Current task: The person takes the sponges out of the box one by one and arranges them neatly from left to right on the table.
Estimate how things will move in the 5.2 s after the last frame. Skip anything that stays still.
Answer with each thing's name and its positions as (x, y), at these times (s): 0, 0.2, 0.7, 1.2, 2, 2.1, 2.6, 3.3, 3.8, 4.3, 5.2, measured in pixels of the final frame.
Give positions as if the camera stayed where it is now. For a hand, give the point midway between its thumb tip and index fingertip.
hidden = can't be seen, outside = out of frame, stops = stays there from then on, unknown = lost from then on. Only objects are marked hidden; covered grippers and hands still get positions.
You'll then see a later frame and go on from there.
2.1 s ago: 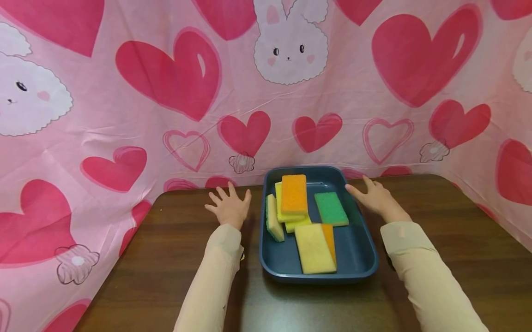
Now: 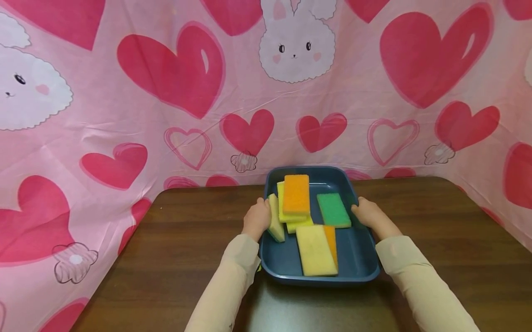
dark blue plastic tray: (317, 224) (317, 224) (317, 226) (317, 230) (317, 240) (317, 241) (316, 242) (316, 248) (315, 251) (316, 254) (315, 258)
left hand: (265, 205) (265, 205) (265, 206) (264, 209) (262, 219) (262, 219) (260, 221) (259, 225) (258, 228) (256, 231) (255, 236)
right hand: (359, 206) (359, 206) (358, 208) (359, 213) (360, 218) (360, 219) (360, 219) (359, 226) (359, 226) (359, 230) (362, 230)

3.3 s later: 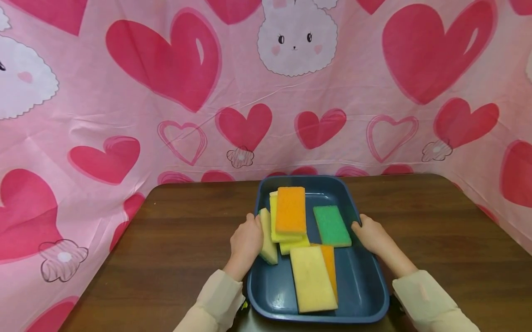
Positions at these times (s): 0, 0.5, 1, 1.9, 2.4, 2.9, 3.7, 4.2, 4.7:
dark blue plastic tray: (314, 246) (314, 249) (314, 253) (314, 257) stops
left hand: (256, 223) (255, 226) (254, 229) (252, 235) (251, 238) stops
right hand: (358, 224) (358, 224) (357, 229) (361, 228) (361, 230) (361, 231) (360, 230) (356, 221) (326, 212)

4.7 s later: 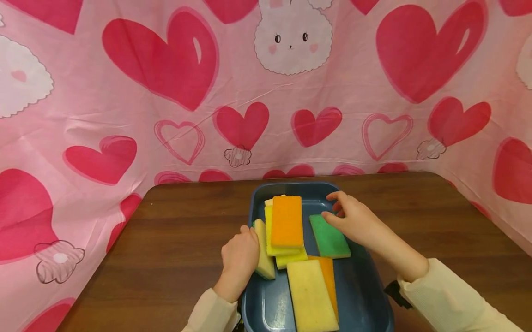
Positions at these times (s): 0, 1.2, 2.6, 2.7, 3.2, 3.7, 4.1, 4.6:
orange sponge: (287, 221) (285, 221) (299, 188) (305, 182) (344, 162) (367, 168) (363, 183) (362, 196)
right hand: (324, 210) (297, 233) (317, 197) (323, 192) (363, 172) (386, 177) (384, 193) (383, 206)

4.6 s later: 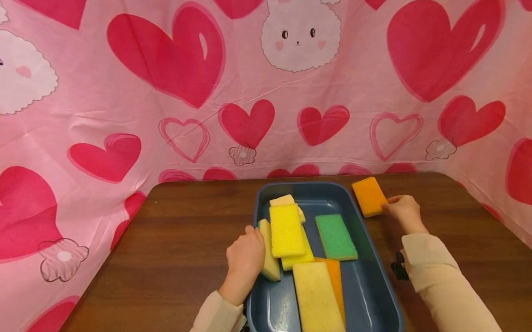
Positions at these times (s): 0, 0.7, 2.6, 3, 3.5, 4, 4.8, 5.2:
right hand: (391, 207) (388, 213) (382, 196) (368, 215) (349, 245) (330, 282) (322, 298) (324, 301)

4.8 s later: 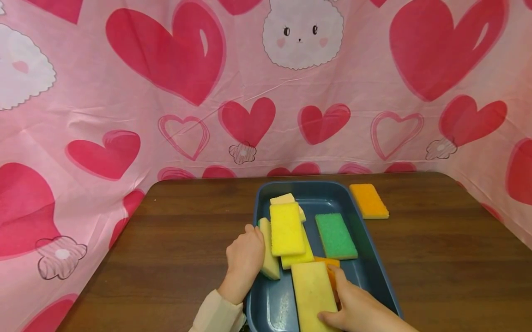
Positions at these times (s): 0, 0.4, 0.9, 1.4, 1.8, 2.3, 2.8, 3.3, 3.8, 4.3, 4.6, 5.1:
pale yellow sponge: (315, 298) (313, 297) (313, 300) (313, 302) (313, 301) (326, 286) (347, 255) (368, 230) (387, 201) (397, 185) (401, 184) (402, 188)
right hand: (323, 298) (324, 300) (326, 313) (330, 319) (332, 317) (344, 296) (364, 266) (386, 240) (408, 208) (416, 189) (421, 187) (423, 189)

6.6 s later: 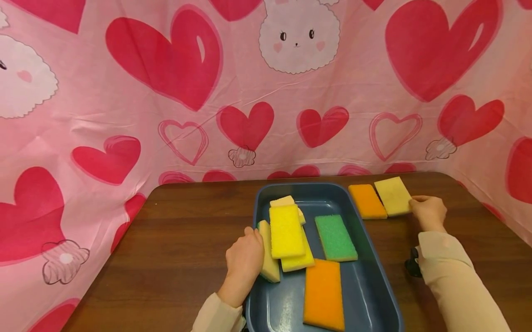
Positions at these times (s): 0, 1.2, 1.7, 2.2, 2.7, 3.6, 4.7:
right hand: (418, 201) (414, 206) (415, 208) (417, 198) (392, 192) (351, 229) (330, 277)

